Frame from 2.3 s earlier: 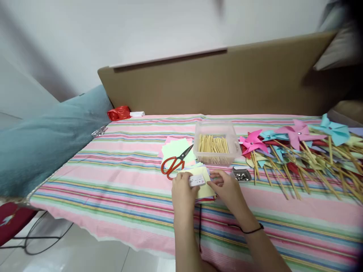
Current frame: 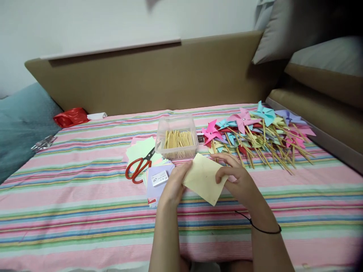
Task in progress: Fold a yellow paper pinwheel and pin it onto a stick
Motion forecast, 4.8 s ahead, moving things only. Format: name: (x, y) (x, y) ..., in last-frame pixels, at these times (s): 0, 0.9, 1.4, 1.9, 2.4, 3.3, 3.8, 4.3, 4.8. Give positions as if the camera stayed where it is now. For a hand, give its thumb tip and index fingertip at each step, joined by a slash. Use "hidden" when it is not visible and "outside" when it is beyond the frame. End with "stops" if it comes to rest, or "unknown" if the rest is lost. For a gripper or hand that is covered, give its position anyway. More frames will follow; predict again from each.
yellow pinwheel paper: (205, 179) (201, 171) (201, 175) (197, 171) (200, 175) (198, 169) (198, 167) (200, 171) (201, 171)
left hand: (193, 161)/(203, 163) (203, 170)/(201, 167) (203, 173)/(200, 168) (198, 169)/(194, 167) (202, 173)/(198, 169) (198, 168)/(196, 161) (201, 167)/(197, 158) (201, 171)/(198, 165) (202, 168)/(199, 163)
right hand: (223, 178)/(218, 186) (213, 160)/(212, 164) (215, 161)/(215, 162) (221, 157)/(219, 159) (218, 158)/(219, 160) (209, 165)/(205, 166) (206, 166)/(200, 166) (204, 166)/(212, 153) (205, 167)/(214, 153)

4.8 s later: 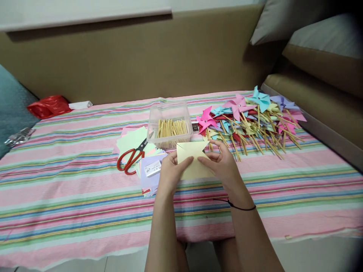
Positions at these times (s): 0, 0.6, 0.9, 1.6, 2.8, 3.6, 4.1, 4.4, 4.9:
left hand: (196, 156)/(192, 152) (191, 154)/(184, 148) (183, 148)/(189, 150) (196, 157)/(191, 152) (194, 154)/(189, 147) (195, 155)/(183, 146) (197, 156)/(184, 145) (198, 156)/(185, 146) (197, 157)/(182, 148)

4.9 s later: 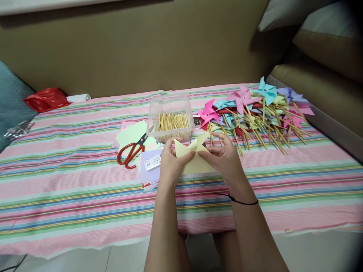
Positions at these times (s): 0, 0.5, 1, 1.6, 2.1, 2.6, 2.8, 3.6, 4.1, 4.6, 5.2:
yellow pinwheel paper: (195, 153) (195, 155) (196, 155) (197, 155) (197, 157) (188, 147) (184, 143) (189, 142) (192, 142) (195, 143) (197, 157)
left hand: (198, 151)/(183, 141) (197, 147)/(182, 138) (197, 148)/(183, 137) (199, 154)/(184, 142) (198, 156)/(183, 142) (186, 142)/(171, 140) (182, 140)/(166, 139) (191, 142)/(171, 142) (195, 142)/(174, 143) (196, 144)/(175, 140) (198, 157)/(181, 140)
right hand: (199, 150)/(210, 134) (197, 152)/(208, 138) (198, 152)/(209, 138) (199, 151)/(211, 137) (198, 153)/(210, 138) (208, 142)/(205, 142) (201, 145)/(193, 143) (193, 146)/(193, 146) (194, 144)/(198, 148) (196, 144)/(200, 151) (196, 156)/(200, 159)

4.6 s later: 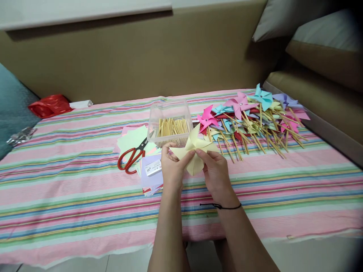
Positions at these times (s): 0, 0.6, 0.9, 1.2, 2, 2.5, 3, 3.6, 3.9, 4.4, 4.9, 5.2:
yellow pinwheel paper: (195, 149) (197, 162) (196, 162) (196, 161) (191, 158) (180, 148) (185, 146) (192, 146) (193, 146) (198, 146) (197, 156) (196, 157)
left hand: (196, 150)/(176, 145) (198, 162)/(181, 145) (198, 159)/(179, 145) (197, 158)/(179, 146) (191, 154)/(172, 146) (177, 147)/(160, 149) (188, 148)/(169, 149) (192, 148)/(175, 148) (193, 148)/(176, 147) (194, 146)/(177, 143) (197, 158)/(180, 148) (197, 158)/(179, 148)
right hand: (196, 150)/(200, 156) (196, 162)/(200, 164) (196, 160)/(203, 165) (196, 159)/(201, 164) (202, 151)/(200, 153) (191, 155)/(185, 154) (191, 151)/(190, 152) (194, 150)/(199, 159) (196, 150)/(203, 164) (201, 149)/(206, 159) (199, 158)/(212, 166) (198, 158)/(208, 166)

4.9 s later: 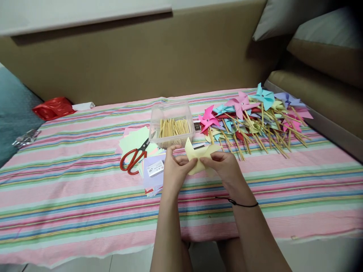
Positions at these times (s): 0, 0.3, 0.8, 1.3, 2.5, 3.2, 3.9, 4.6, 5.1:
yellow pinwheel paper: (199, 156) (198, 157) (198, 158) (196, 159) (172, 152) (181, 151) (188, 152) stops
silver thumbtack: hidden hidden hidden hidden hidden (205, 151) (194, 157) stops
left hand: (199, 158)/(182, 148) (199, 158)/(180, 148) (199, 159)/(181, 147) (196, 159)/(178, 148) (171, 153)/(153, 150) (181, 153)/(162, 148) (190, 156)/(171, 147) stops
right hand: (200, 158)/(214, 166) (199, 158)/(209, 166) (199, 160)/(208, 168) (198, 158)/(203, 163) (203, 149)/(201, 153) (209, 149)/(209, 149) (195, 157)/(195, 157) stops

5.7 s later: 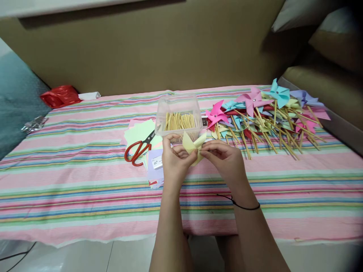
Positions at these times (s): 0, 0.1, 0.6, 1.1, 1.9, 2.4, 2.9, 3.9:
right hand: (201, 151)/(202, 152) (201, 151)/(201, 151) (201, 151)/(201, 152) (201, 151)/(201, 152) (201, 151)/(217, 138) (200, 151)/(220, 132) (201, 151)/(220, 129) (203, 152)/(222, 128)

